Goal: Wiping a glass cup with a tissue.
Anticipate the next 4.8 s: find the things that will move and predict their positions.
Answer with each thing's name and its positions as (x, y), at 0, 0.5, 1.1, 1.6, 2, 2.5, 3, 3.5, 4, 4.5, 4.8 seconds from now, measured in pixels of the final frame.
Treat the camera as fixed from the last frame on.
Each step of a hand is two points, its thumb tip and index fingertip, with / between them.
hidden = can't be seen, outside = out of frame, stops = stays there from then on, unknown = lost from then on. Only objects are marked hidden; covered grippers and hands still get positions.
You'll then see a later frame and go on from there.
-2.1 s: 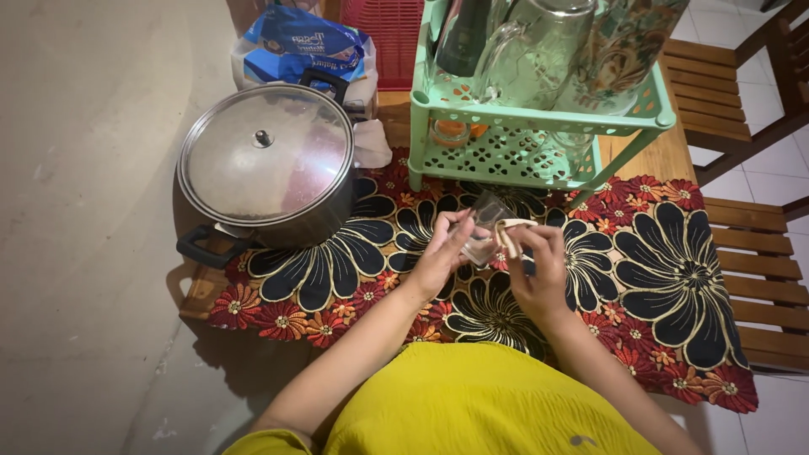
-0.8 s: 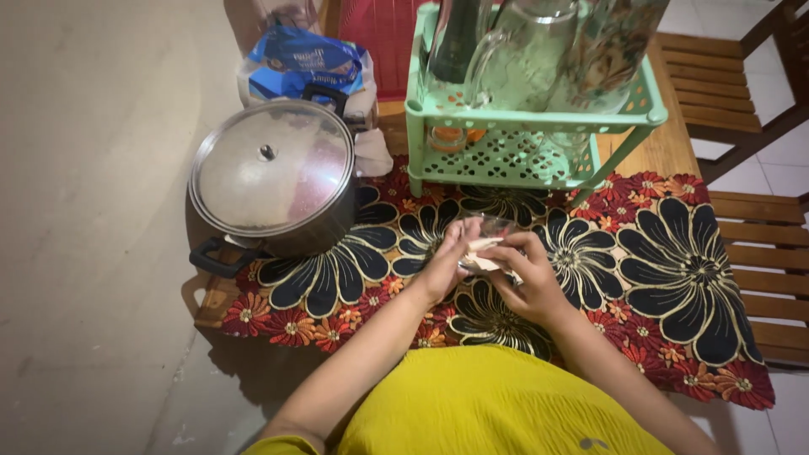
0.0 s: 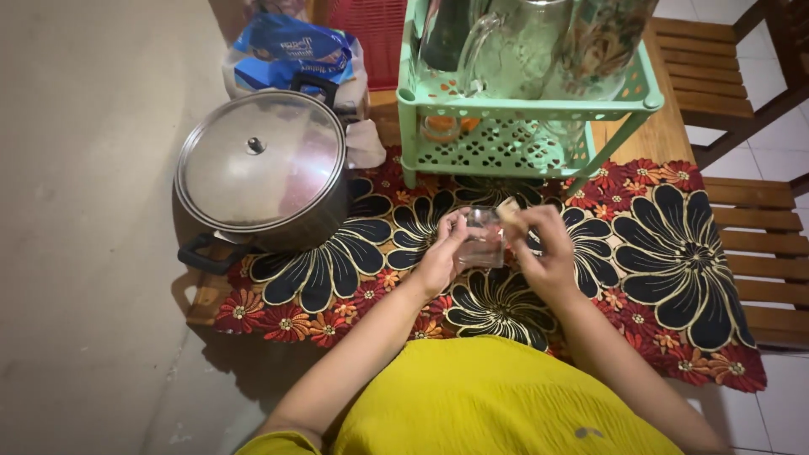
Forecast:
folded beige tissue: (511, 216) (512, 229) (510, 234) (513, 234) (484, 268) (485, 263) (486, 258) (490, 253) (505, 245) (521, 229) (486, 255)
left hand: (459, 219)/(468, 212) (472, 222)/(480, 225) (459, 221)/(475, 213) (468, 225)/(482, 217) (453, 218)/(477, 210) (479, 240)/(482, 217) (464, 225)/(470, 209) (457, 219)/(486, 218) (468, 226)/(486, 220) (466, 224)/(481, 222) (451, 211)/(481, 217)
right hand: (513, 232)/(514, 226) (509, 241)/(510, 234) (506, 250)/(510, 243) (507, 244)/(509, 236) (484, 279)/(486, 275) (488, 275)/(483, 270) (487, 272)/(486, 264) (490, 273)/(490, 260) (499, 260)/(500, 250) (517, 247)/(515, 238) (487, 269)/(486, 259)

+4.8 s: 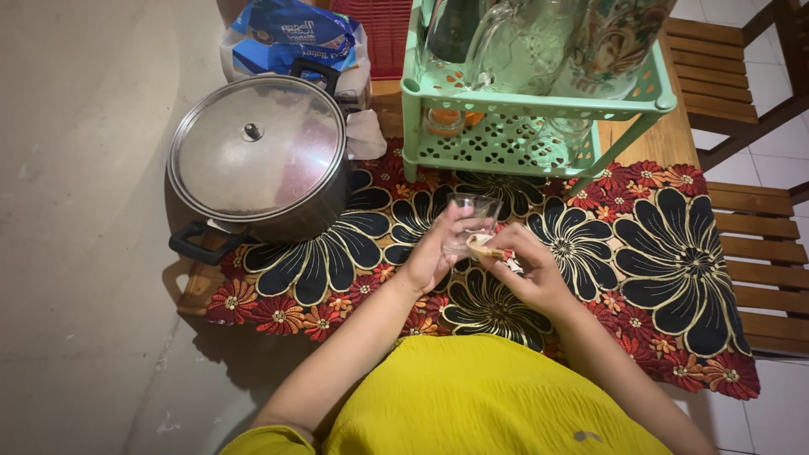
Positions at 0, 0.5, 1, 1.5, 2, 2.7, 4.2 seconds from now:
folded beige tissue: (483, 248) (479, 256) (472, 255) (494, 240) (519, 224) (503, 243) (513, 234)
left hand: (448, 202)/(478, 209) (452, 209)/(478, 209) (447, 201)/(471, 203) (470, 225)/(479, 213) (464, 221)/(491, 217) (465, 220)/(489, 216) (450, 208)/(485, 216)
right hand: (483, 262)/(483, 251) (480, 271)/(479, 260) (476, 269)/(472, 259) (495, 254)/(494, 245) (514, 239)/(517, 227) (494, 258)/(497, 248) (510, 246)/(513, 235)

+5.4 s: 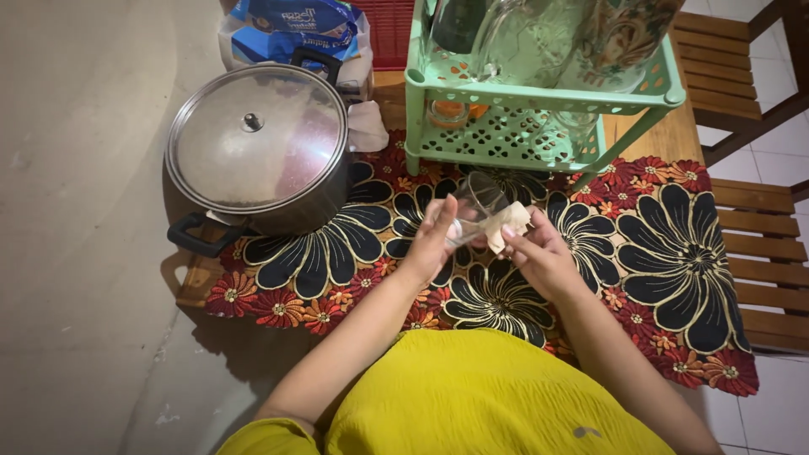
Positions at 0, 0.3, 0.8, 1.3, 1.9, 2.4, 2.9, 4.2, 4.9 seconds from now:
small clear glass cup: (479, 210) (490, 229) (485, 225) (485, 229) (479, 234) (489, 231) (480, 235) (478, 215) (476, 216)
folded beige tissue: (507, 225) (531, 207) (523, 212) (525, 211) (520, 219) (529, 214) (525, 216) (511, 219) (493, 238)
left hand: (450, 199)/(459, 204) (489, 236)/(484, 222) (470, 207)/(487, 217) (472, 217)/(491, 220) (475, 222)/(500, 224) (474, 212)/(503, 217) (466, 210)/(482, 212) (472, 203)/(477, 217) (461, 205)/(482, 211)
right hand: (506, 234)/(507, 220) (526, 220)/(525, 210) (516, 230)/(517, 217) (517, 231)/(518, 216) (512, 237)/(518, 219) (520, 233)/(523, 218) (514, 229)/(518, 217) (517, 233)/(514, 222) (500, 251)/(495, 239)

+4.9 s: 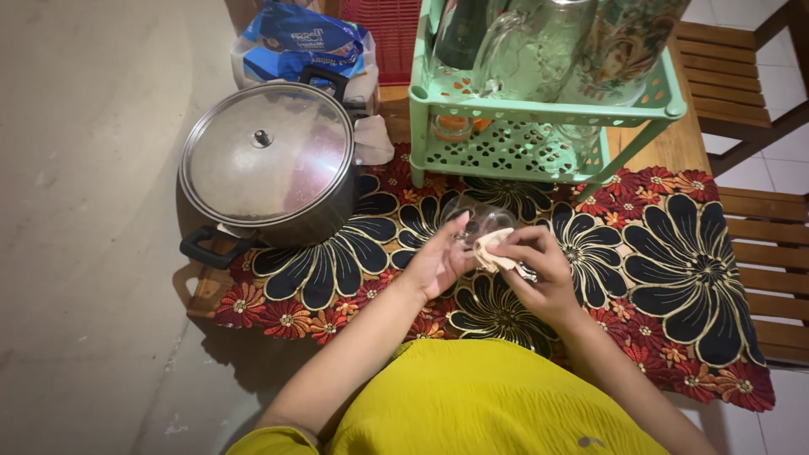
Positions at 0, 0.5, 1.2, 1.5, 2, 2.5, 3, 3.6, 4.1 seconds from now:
small clear glass cup: (478, 227) (480, 225) (492, 237) (481, 243) (495, 241) (490, 245) (493, 239) (483, 233) (482, 229)
folded beige tissue: (494, 249) (502, 257) (524, 237) (523, 233) (534, 235) (533, 225) (532, 224) (514, 241) (516, 252)
left hand: (462, 216)/(483, 222) (473, 226)/(456, 210) (477, 235)/(478, 211) (494, 254)/(489, 217) (490, 243)/(486, 210) (501, 248)/(500, 219) (483, 231)/(486, 216) (489, 237)/(483, 211) (466, 217)/(470, 206)
right hand: (501, 262)/(496, 250) (506, 266)/(502, 256) (513, 252)/(517, 242) (516, 236)/(516, 227) (527, 243)/(531, 231) (524, 232)/(528, 225) (526, 231)/(527, 220) (499, 256)/(506, 243) (500, 267)/(507, 251)

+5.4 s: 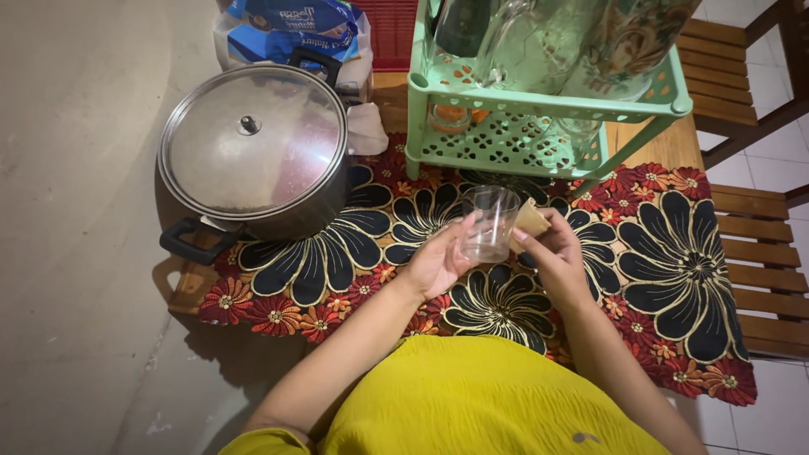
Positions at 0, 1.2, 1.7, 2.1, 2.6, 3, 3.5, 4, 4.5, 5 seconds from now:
folded beige tissue: (528, 222) (522, 229) (528, 228) (517, 245) (527, 225) (510, 249) (516, 243) (514, 236) (512, 240) (527, 226)
left hand: (468, 217)/(482, 214) (466, 217)/(490, 204) (466, 209)/(499, 215) (472, 221)/(491, 218) (470, 224)/(492, 220) (471, 224)/(481, 212) (473, 221)/(491, 214) (466, 218)/(484, 213) stops
right hand: (515, 236)/(522, 225) (511, 238)/(515, 228) (516, 235)/(522, 225) (505, 256)/(512, 245) (515, 234)/(518, 228) (499, 263)/(505, 255) (506, 257)/(511, 243) (503, 252)/(509, 241) (500, 255)/(504, 242) (515, 234)/(520, 222)

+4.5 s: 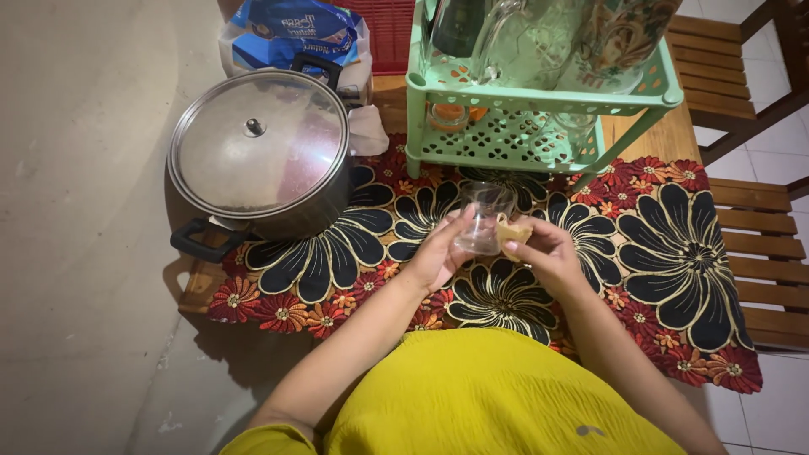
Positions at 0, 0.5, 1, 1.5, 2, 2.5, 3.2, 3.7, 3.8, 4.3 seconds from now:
small clear glass cup: (483, 217) (489, 222) (486, 222) (481, 220) (485, 221) (480, 224) (483, 228) (485, 233) (485, 235) (482, 226)
folded beige tissue: (513, 233) (528, 218) (521, 213) (518, 215) (523, 211) (516, 225) (523, 217) (518, 232) stops
left hand: (470, 211)/(482, 210) (474, 216)/(483, 208) (485, 205)/(499, 209) (488, 199)/(493, 211) (490, 209)/(477, 203) (473, 206)/(485, 207) (480, 211)/(475, 210) (469, 213)/(474, 217) (475, 215)/(476, 220) (470, 211)/(482, 209)
right hand: (502, 248)/(505, 236) (516, 226)/(521, 215) (516, 230)/(520, 215) (512, 228)/(512, 217) (515, 224)/(522, 213) (507, 238)/(510, 224) (515, 229)/(516, 225) (507, 247)/(514, 236) (508, 248)/(515, 239) (507, 241)/(512, 234)

